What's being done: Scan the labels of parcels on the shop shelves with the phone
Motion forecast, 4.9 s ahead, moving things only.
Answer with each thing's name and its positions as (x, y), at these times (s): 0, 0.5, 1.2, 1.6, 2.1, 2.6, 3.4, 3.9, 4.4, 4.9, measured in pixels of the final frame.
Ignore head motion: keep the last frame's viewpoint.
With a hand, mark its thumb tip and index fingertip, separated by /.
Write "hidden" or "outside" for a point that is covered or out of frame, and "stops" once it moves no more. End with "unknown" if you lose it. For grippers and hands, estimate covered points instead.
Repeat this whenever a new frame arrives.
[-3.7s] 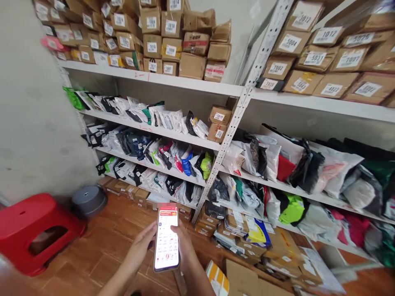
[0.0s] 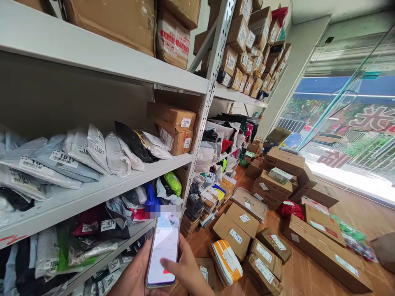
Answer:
smartphone: (164, 250) (161, 259) (161, 257) (161, 259) (160, 260) (160, 259) (161, 260) (166, 256) (164, 258) (185, 247)
left hand: (153, 239)/(168, 231) (150, 254)/(159, 242) (151, 260)/(153, 243) (151, 262)/(151, 244) (152, 267)/(143, 247) (153, 293)/(146, 249) (150, 272)/(146, 245) (155, 256)/(158, 238) (156, 259)/(159, 243) (145, 252)/(148, 246)
right hand: (162, 261)/(165, 233) (164, 257)/(167, 238) (163, 253)/(167, 232) (166, 256)/(165, 235) (164, 268)/(162, 244) (173, 273)/(163, 244) (168, 264)/(163, 246) (185, 246)/(168, 244) (178, 242)/(166, 244) (198, 232)/(184, 234)

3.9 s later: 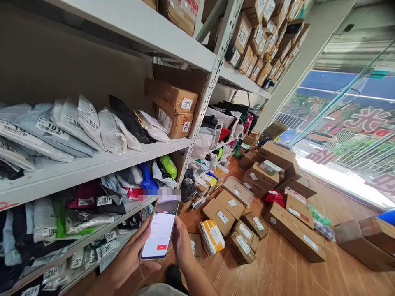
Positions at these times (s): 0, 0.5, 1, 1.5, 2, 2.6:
smartphone: (160, 228) (158, 230) (178, 221) (195, 222) (194, 194) (186, 186)
blue plastic parcel: (147, 179) (147, 179) (147, 179) (152, 176) (162, 174) (163, 171)
left hand: (150, 227)/(152, 213) (150, 230)/(153, 218) (140, 224)/(143, 220) (147, 186)/(143, 182) (157, 170)/(147, 171) (148, 172)/(145, 174)
right hand: (178, 220)/(162, 218) (172, 216)/(160, 218) (191, 209)/(178, 210) (204, 212)/(189, 213) (198, 188)/(189, 190) (187, 180)/(177, 186)

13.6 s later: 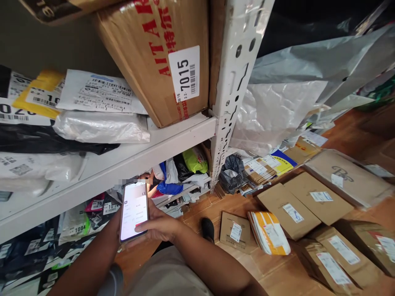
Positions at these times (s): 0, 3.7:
smartphone: (135, 210) (156, 190)
right hand: (135, 235)/(133, 200) (156, 214)/(159, 180)

